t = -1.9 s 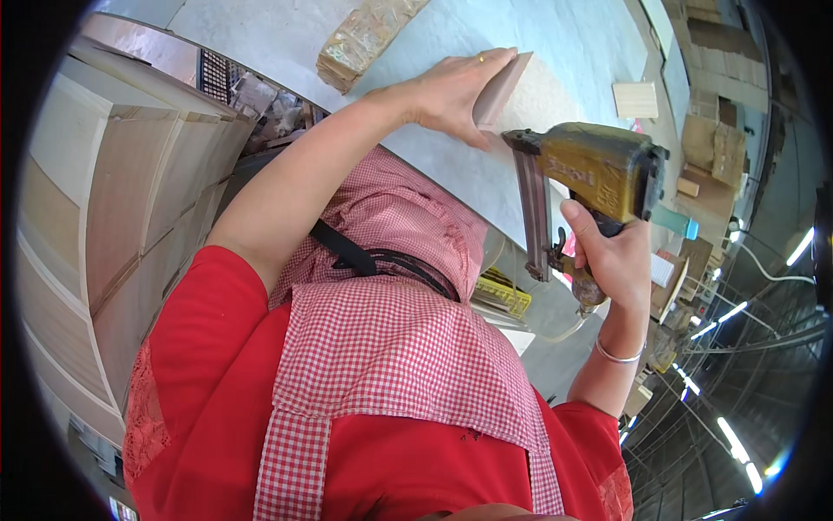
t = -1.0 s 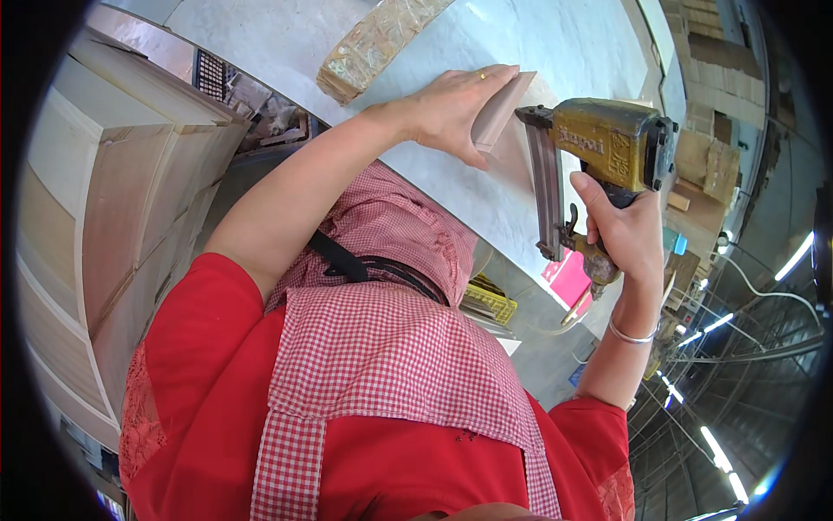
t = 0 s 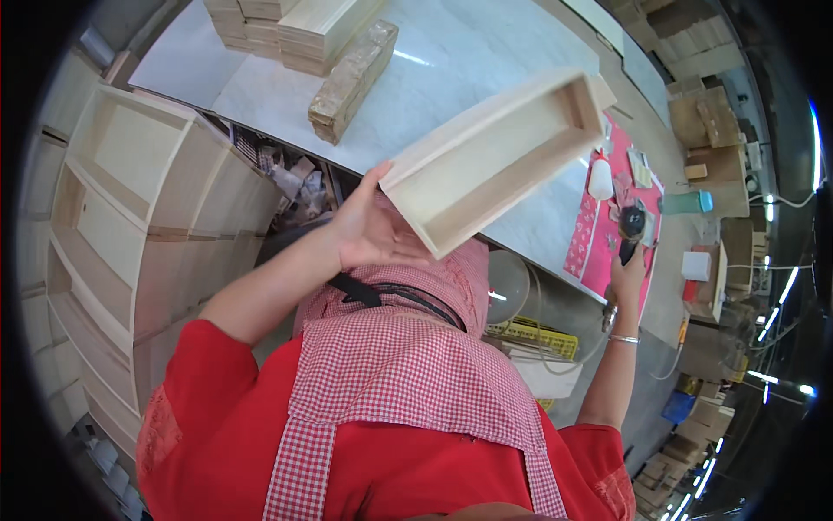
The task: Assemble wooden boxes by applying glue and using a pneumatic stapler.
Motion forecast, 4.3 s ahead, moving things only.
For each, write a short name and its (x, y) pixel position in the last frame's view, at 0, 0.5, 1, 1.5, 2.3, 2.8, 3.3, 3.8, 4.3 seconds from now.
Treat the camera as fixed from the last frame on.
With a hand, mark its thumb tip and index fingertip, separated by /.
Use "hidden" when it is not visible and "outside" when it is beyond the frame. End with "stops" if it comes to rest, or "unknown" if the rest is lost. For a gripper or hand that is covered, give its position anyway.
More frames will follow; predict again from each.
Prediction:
pneumatic stapler: (633, 234) (603, 232) (601, 244) stops
assembled wooden box: (495, 163) (476, 144) (468, 142) (501, 106) (69, 381) (107, 404) (109, 387) hidden hidden
left hand: (390, 161)/(428, 215) (389, 190)/(396, 199) (432, 192)/(428, 154) (439, 191)/(423, 134) (110, 433)/(82, 412) (126, 435)/(121, 419) (125, 419)/(112, 405) (116, 424)/(119, 415) unknown
right hand: (618, 250)/(635, 234) (595, 249)/(616, 242) (485, 204)/(490, 179) (481, 215)/(516, 175) (390, 226)/(377, 181) (380, 219)/(367, 201) (383, 228)/(373, 207) (378, 250)/(368, 228) (546, 125)/(572, 123)

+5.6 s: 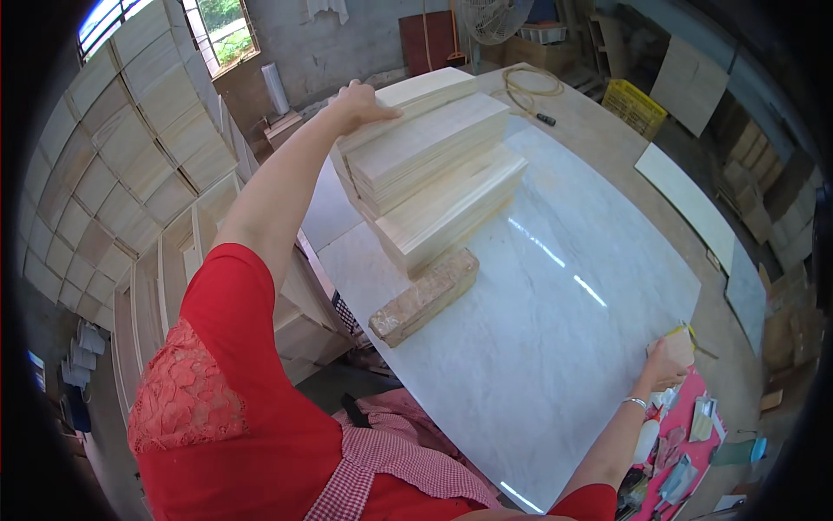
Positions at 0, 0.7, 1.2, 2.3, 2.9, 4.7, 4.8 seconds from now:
long wooden plank: (416, 91) (472, 115) (459, 329) (457, 331) (451, 344) (451, 367) (450, 367)
small square wooden panel: (677, 348) (691, 376) (604, 453) (543, 466) (533, 460) (511, 424) (511, 426)
left hand: (399, 117)/(367, 101) (447, 131)/(416, 99) (427, 334)/(440, 319) (491, 406)/(525, 383) (482, 423)/(530, 395) (481, 435)/(530, 395) (483, 434)/(532, 394)
right hand: (663, 338)/(689, 371) (677, 362)/(698, 382) (604, 447)/(637, 437) (515, 474)/(574, 439) (499, 465)/(562, 433) (474, 430)/(530, 395) (475, 430)/(531, 396)

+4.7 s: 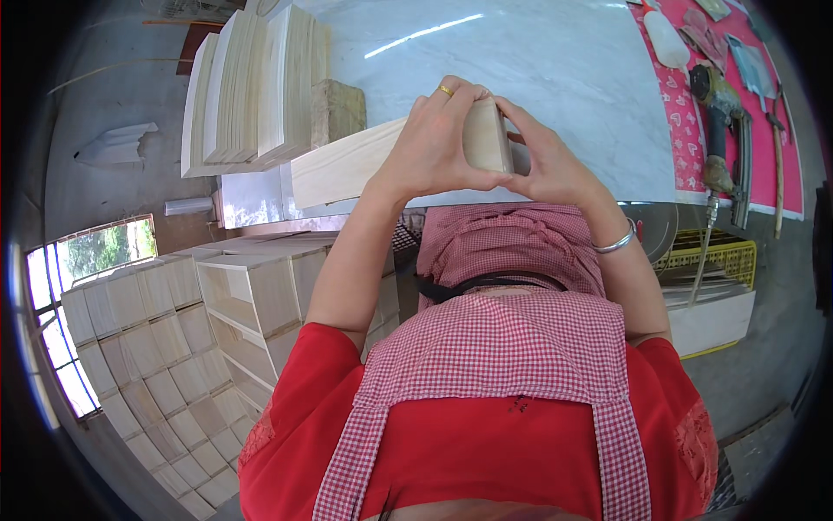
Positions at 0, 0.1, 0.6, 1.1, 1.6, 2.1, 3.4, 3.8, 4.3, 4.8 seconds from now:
pneumatic stapler: (721, 128) (721, 128) (721, 128) (721, 128) (721, 128) (721, 128) (615, 129) (574, 143) (555, 149) (555, 75)
long wooden plank: (391, 156) (390, 157) (394, 153) (397, 152) (397, 151) (401, 147) (399, 135) (403, 133) (404, 134) (409, 141)
small square wooden panel: (505, 137) (507, 138) (505, 136) (503, 134) (502, 143) (507, 142) (518, 161) (517, 163) (517, 164) (513, 170)
left hand: (499, 175)/(485, 96) (500, 172)/(486, 94) (489, 174)/(484, 95) (491, 173)/(485, 95) (487, 174)/(482, 100) (490, 172)/(487, 96) (513, 157)/(504, 85) (520, 157)/(508, 90) (521, 157)/(507, 90) (521, 161)/(486, 97)
right hand: (496, 178)/(495, 98) (496, 177)/(496, 98) (509, 179)/(495, 99) (502, 171)/(485, 104) (494, 111)/(480, 114) (494, 107)/(486, 124) (645, 157)/(654, 113) (615, 174)/(622, 115) (602, 180)/(606, 134) (607, 107)/(603, 68)

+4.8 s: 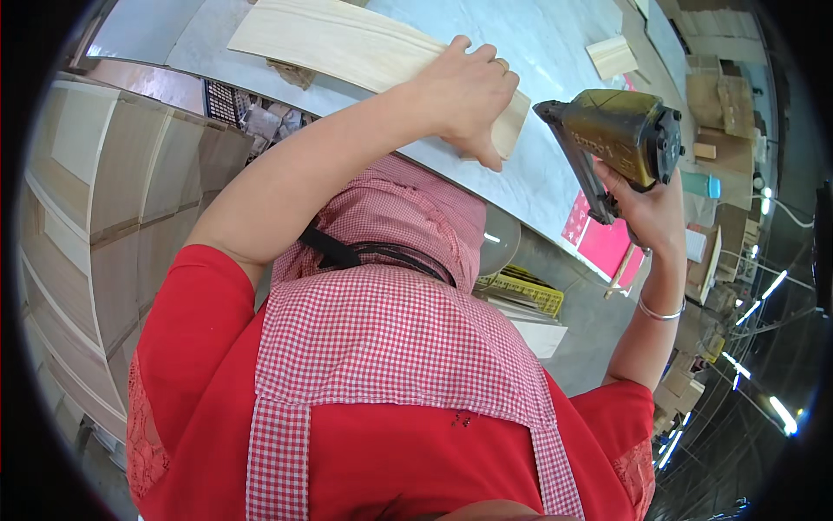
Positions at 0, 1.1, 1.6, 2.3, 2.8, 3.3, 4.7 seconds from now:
pneumatic stapler: (616, 143) (628, 151) (612, 219) (612, 232) stops
long wooden plank: (384, 63) (381, 57) (582, 47) (475, 107) (475, 107) (475, 107) (456, 92)
small square wooden panel: (470, 154) (481, 149) hidden hidden hidden hidden (400, 35)
small square wooden panel: (612, 57) (612, 57) (612, 57) (603, 61) (603, 101) (572, 150) (533, 162)
left hand: (484, 152)/(494, 86) (484, 112)/(479, 55) outside (381, 152)/(388, 148) (517, 150)/(529, 102) (544, 154)/(548, 140) (516, 183)/(555, 128)
right hand: (599, 171)/(610, 149) (606, 175)/(619, 160) (593, 235)/(615, 228) (593, 73)/(600, 82) (596, 125)/(609, 124) (545, 167)/(563, 159) (505, 190)/(536, 136)

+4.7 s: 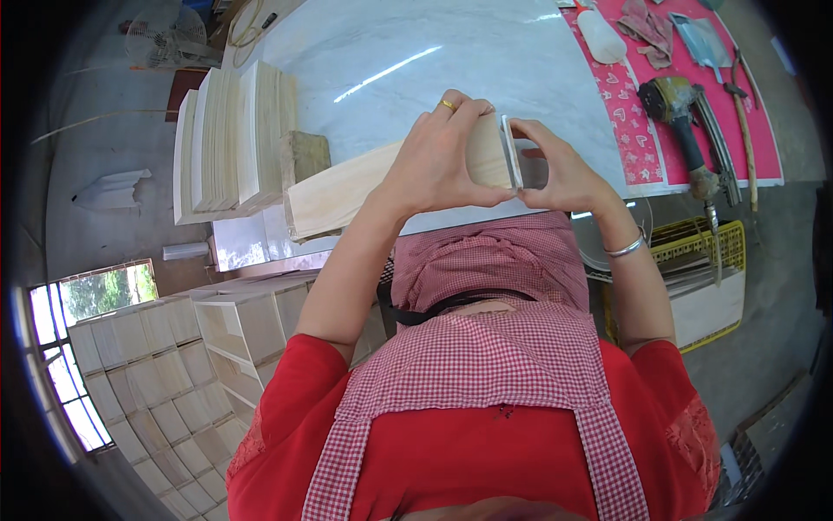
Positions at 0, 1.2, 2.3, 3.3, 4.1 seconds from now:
pneumatic stapler: (687, 130) (687, 130) (687, 130) (688, 118) (634, 130)
small square wooden panel: (293, 216) (296, 216) hidden (318, 233) (334, 221)
small square wooden panel: (512, 154) (517, 155) (512, 149) hidden (472, 211)
left hand: (502, 191)/(488, 111) (507, 190)/(497, 112) (509, 191)/(497, 114) (521, 181)/(506, 110) (523, 175)/(511, 102)
right hand: (521, 195)/(508, 122) (521, 196)/(509, 126) (526, 173)/(515, 111) (695, 145)/(722, 125) (639, 180)/(640, 135)

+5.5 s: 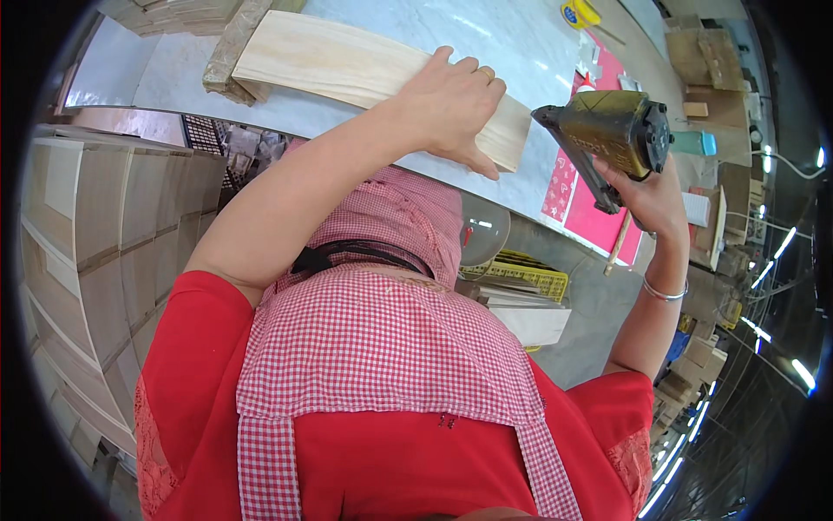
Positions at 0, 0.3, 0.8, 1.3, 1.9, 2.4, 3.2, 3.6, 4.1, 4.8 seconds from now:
pneumatic stapler: (609, 137) (606, 134) (637, 156) (603, 188) (605, 200) stops
long wooden plank: (380, 76) (381, 75) (384, 79) (403, 116) (406, 125) (437, 116) (430, 121) (427, 123) (426, 123) (423, 117)
small square wooden panel: (252, 90) (253, 91) (248, 89) (276, 88) (291, 71) (337, 63) (348, 67) (345, 69) stops
small square wooden panel: hidden hidden (486, 164) (526, 142) (527, 163) (542, 152) (551, 156) (556, 158) (557, 155) (554, 149)
white glue bottle with red nozzle: (586, 89) (586, 89) (586, 89) (586, 89) (606, 113) (582, 101) (444, 65) (393, 68) (378, 64) (407, 22)
left hand: (483, 172)/(490, 87) (483, 170)/(490, 88) (461, 114)/(455, 59) (442, 167)/(451, 141) (446, 165)/(456, 117) (456, 157)/(461, 110) (444, 154)/(441, 104) stops
right hand: (598, 165)/(607, 143) (595, 162)/(602, 138) (619, 174)/(629, 164) (590, 207)/(611, 196) (594, 112)/(616, 120) (584, 116)/(614, 97) (454, 72)/(499, 28) (424, 80)/(465, 22) (409, 85)/(448, 23) (427, 36)/outside

